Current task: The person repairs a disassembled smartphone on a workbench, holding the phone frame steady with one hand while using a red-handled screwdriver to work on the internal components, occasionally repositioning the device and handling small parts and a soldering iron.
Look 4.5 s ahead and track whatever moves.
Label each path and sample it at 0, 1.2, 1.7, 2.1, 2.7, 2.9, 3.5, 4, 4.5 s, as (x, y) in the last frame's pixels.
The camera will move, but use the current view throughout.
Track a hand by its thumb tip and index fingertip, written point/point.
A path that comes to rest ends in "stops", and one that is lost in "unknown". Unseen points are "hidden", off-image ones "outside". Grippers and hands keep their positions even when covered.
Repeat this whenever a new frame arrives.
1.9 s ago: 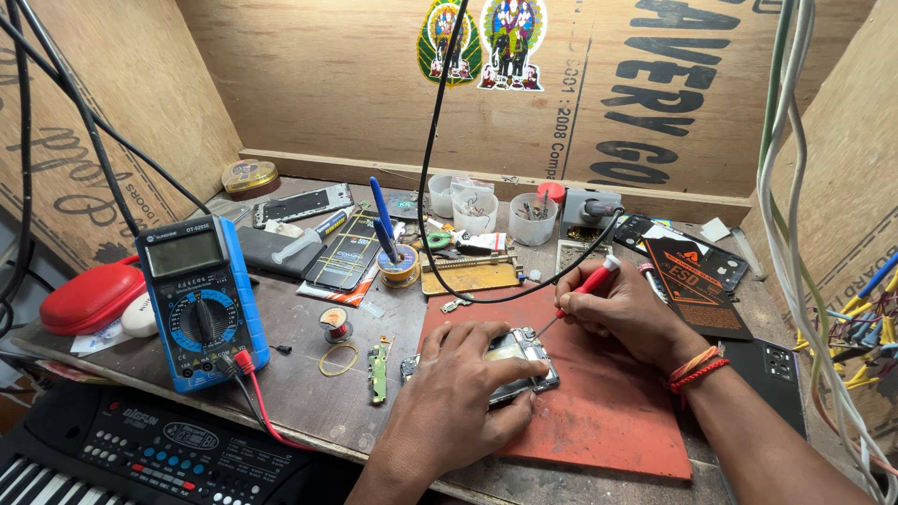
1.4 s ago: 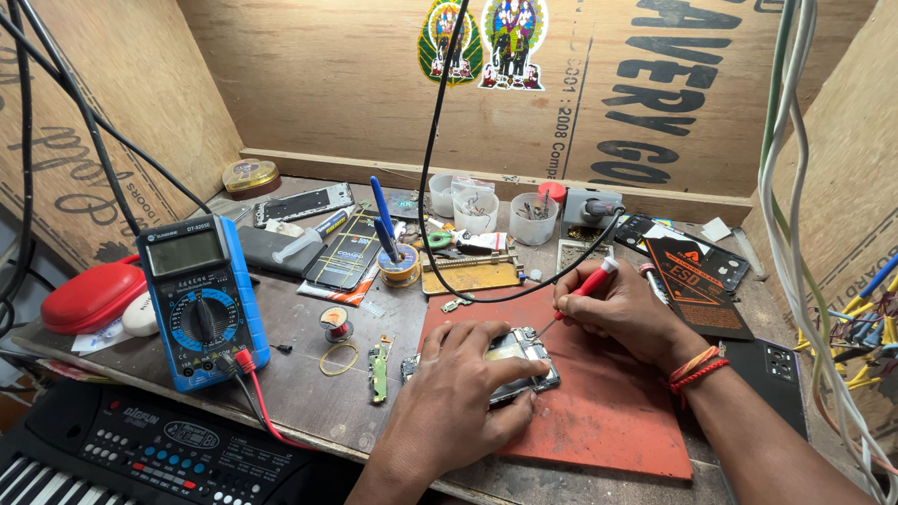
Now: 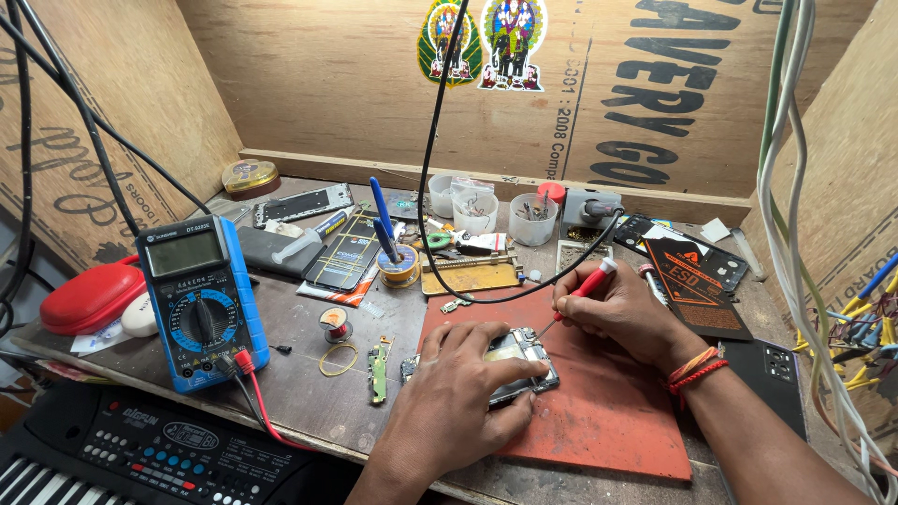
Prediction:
red-handled precision screwdriver: (581, 292) (592, 285) (621, 261) (611, 284) (603, 295) (608, 291) (612, 291) (612, 297) (597, 300)
right hand: (560, 305)/(562, 306) (578, 283)/(580, 291) (595, 259)/(594, 282) (588, 307)/(592, 309) (581, 312)/(585, 310) (589, 311)/(592, 307) (595, 322)/(602, 321) (592, 314)/(599, 318) (578, 322)/(592, 329)

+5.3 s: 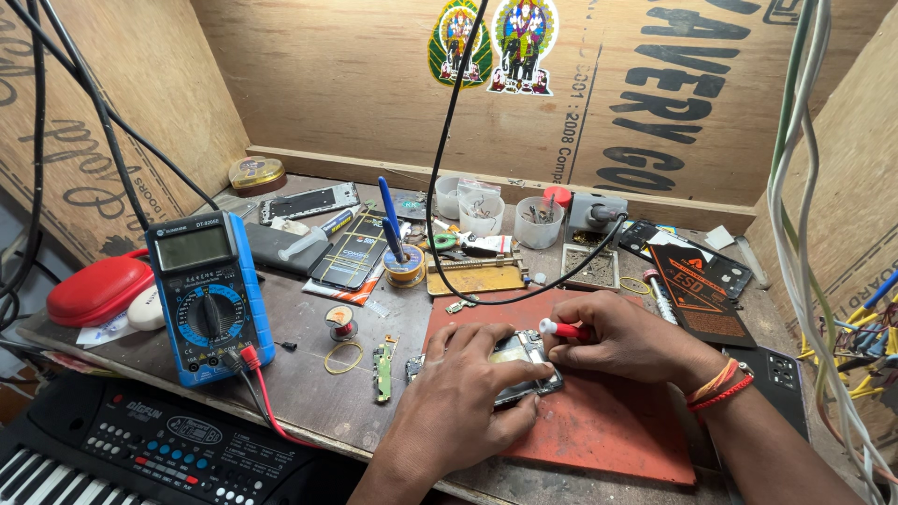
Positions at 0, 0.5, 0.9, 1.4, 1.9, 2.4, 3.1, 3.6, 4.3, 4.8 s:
red-handled precision screwdriver: (570, 331) (569, 332) (568, 331) (600, 316) (584, 296) (583, 294) (581, 294) (566, 302) (573, 304) (571, 310)
right hand: (553, 360)/(552, 350) (552, 357)/(549, 341) (552, 358)/(546, 342) (590, 314)/(587, 316) (588, 290)/(591, 250) (583, 294)/(585, 258) (584, 295)/(583, 259) (571, 303)/(565, 270) (579, 294)/(589, 268) (581, 301)/(586, 284)

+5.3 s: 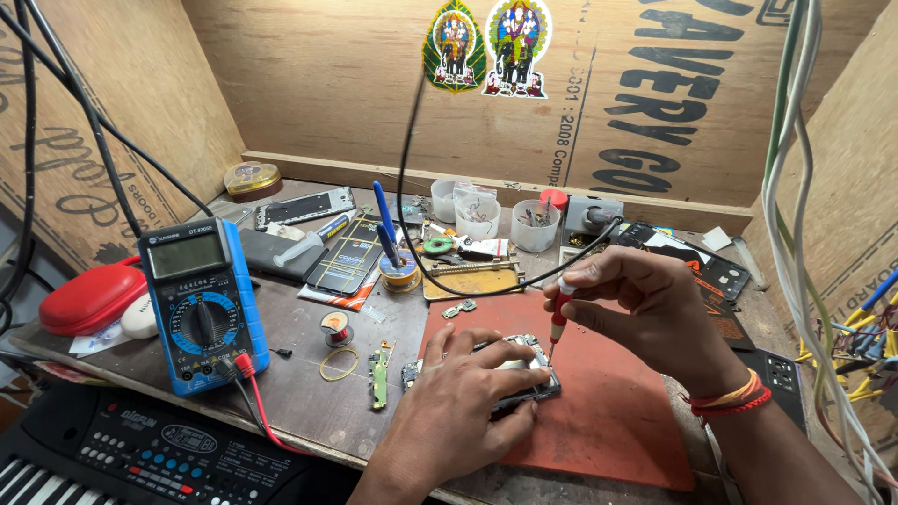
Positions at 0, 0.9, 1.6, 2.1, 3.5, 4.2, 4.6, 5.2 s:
red-handled precision screwdriver: (560, 313) (562, 312) (562, 314) (565, 310) (562, 312) (633, 307) (616, 316) (605, 317)
right hand: (575, 313)/(576, 290) (578, 308)/(583, 290) (576, 310)/(577, 288) (569, 310)/(577, 285) (561, 304)/(584, 290) (610, 323)/(616, 321) (585, 332)/(583, 318) (582, 329)/(588, 318)

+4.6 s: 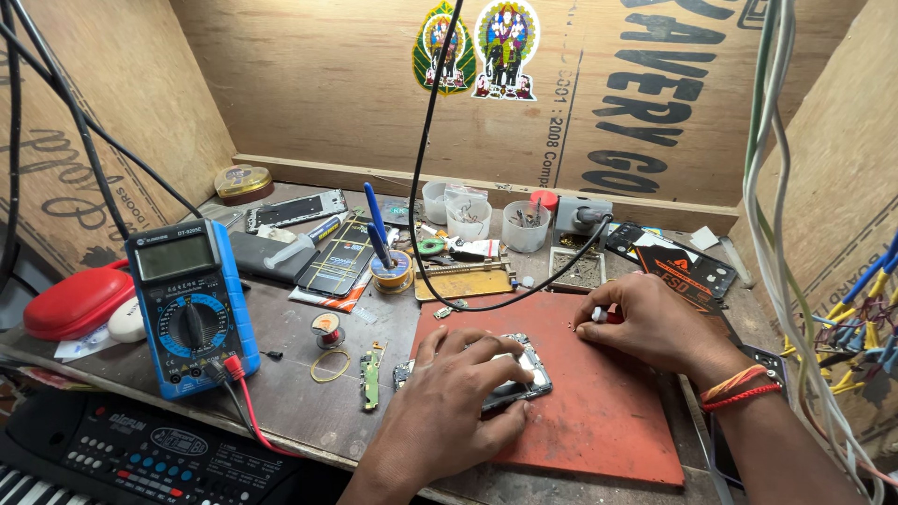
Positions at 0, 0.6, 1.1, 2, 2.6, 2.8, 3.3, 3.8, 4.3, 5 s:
red-handled precision screwdriver: (606, 316) (595, 317) (559, 338) (554, 345) (570, 337) (563, 318) (586, 300) (565, 292) (561, 293) (553, 296)
right hand: (576, 332)/(574, 318) (573, 329)/(579, 318) (541, 352)/(538, 338) (542, 357)/(535, 338) (549, 357)/(544, 340) (573, 327)/(543, 311) (576, 293)/(593, 262) (569, 291)/(591, 257) (565, 292)/(585, 261) (550, 298)/(573, 262)

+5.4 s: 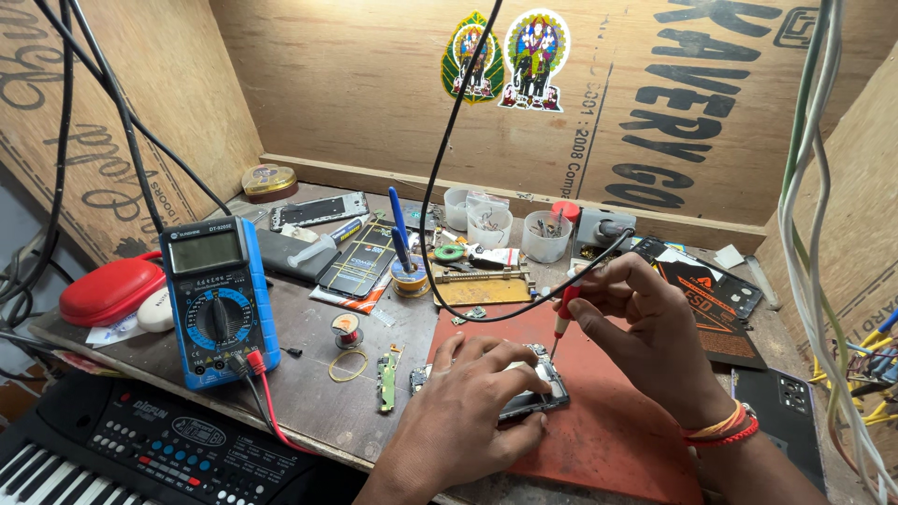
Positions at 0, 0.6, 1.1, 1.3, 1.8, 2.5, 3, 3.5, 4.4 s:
red-handled precision screwdriver: (565, 310) (572, 312) (571, 315) (568, 312) (573, 315) (568, 315) (570, 312) (570, 311) (630, 298)
right hand: (576, 310)/(589, 290) (582, 312)/(596, 294) (574, 314)/(588, 292) (579, 315)/(587, 289) (574, 309)/(592, 285) (580, 307)/(591, 286) (584, 306)/(604, 293) (582, 302)/(595, 289) (605, 304)/(604, 296)

